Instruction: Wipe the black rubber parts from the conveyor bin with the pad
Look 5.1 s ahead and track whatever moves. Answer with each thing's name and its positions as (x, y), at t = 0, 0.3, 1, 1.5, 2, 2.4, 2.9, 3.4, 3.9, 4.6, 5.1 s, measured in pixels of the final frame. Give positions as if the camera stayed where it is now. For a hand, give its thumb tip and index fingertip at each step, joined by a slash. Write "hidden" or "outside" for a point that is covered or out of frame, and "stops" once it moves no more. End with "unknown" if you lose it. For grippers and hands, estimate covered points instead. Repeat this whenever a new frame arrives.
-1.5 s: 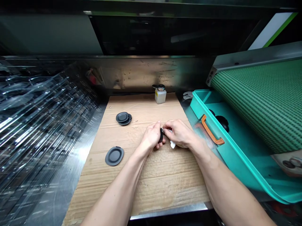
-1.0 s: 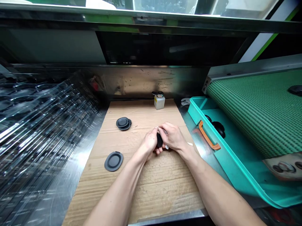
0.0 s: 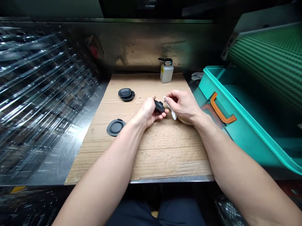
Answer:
black oval rubber part: (159, 106) (160, 108) (162, 109) (161, 110) (162, 110) (162, 110) (165, 112) (163, 111) (163, 112) (159, 104) (158, 100)
small white cloth: (171, 110) (174, 117) (175, 114) (176, 115) (177, 115) (178, 115) (180, 118) (179, 116) (180, 119) (175, 100) (159, 117)
left hand: (156, 96)/(166, 103) (158, 96)/(168, 105) (160, 97)/(167, 106) (161, 97)/(167, 106) (162, 97)/(167, 107) (162, 96)/(167, 106) (166, 97)/(169, 108) (165, 96)/(168, 108) (165, 97)/(168, 106) (156, 94)/(165, 100) (156, 92)/(165, 89)
right hand: (167, 99)/(166, 101) (167, 102)/(166, 106) (168, 103)/(167, 106) (168, 104)/(167, 107) (168, 105)/(167, 109) (169, 106)/(168, 110) (170, 107)/(172, 112) (170, 107)/(169, 112) (169, 106)/(169, 111) (174, 86)/(170, 89) (160, 98)/(159, 101)

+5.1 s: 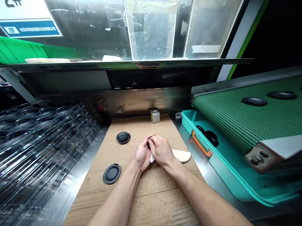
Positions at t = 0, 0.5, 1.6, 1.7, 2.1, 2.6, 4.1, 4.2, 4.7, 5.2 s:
black oval rubber part: (150, 143) (150, 143) (149, 141) (148, 139) (148, 139) (150, 142) (144, 139) stops
small white cloth: (152, 159) (153, 156) (146, 144) (145, 143) hidden hidden (172, 141) stops
cream half-round pad: (181, 155) (181, 155) (181, 155) (181, 155) (181, 155) (181, 155) (149, 140) (149, 141) (148, 142) (151, 139)
left hand: (148, 137)/(154, 134) (149, 137)/(154, 133) (146, 137)/(151, 132) (146, 138)/(151, 133) (147, 138)/(153, 135) (149, 138)/(154, 133) (142, 135)/(147, 132) (140, 135)/(145, 131) (142, 136)/(147, 130) (144, 136)/(147, 130)
right hand: (151, 142)/(150, 145) (153, 139)/(152, 141) (153, 141)/(149, 141) (151, 143)/(147, 145) (149, 144)/(146, 146) (154, 139)/(151, 140) (147, 145)/(146, 136) (147, 146)/(144, 137) (145, 144)/(148, 137) (152, 138)/(152, 133)

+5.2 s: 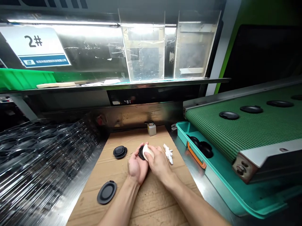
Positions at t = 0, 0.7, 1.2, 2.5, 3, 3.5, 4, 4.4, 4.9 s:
black oval rubber part: (143, 153) (144, 154) (142, 155) (120, 202) (126, 214) (130, 224) (139, 211) (138, 213) (144, 218)
cream half-round pad: (148, 152) (147, 151) (156, 150) (155, 155) stops
left hand: (141, 150)/(143, 144) (143, 150)/(145, 144) (134, 150)/(139, 148) (122, 213)/(118, 225) outside outside (136, 217)/(128, 220) (136, 205)/(133, 216) outside
right hand: (148, 152)/(149, 146) (150, 150)/(151, 147) (157, 150)/(157, 146) (154, 155)/(156, 151) stops

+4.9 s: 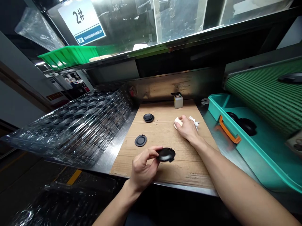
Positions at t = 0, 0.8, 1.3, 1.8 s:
black oval rubber part: (166, 155) (164, 162) (162, 154) (156, 137)
left hand: (160, 158)/(159, 158) (155, 165)/(159, 166) (158, 156)/(159, 153) (159, 142)/(158, 129)

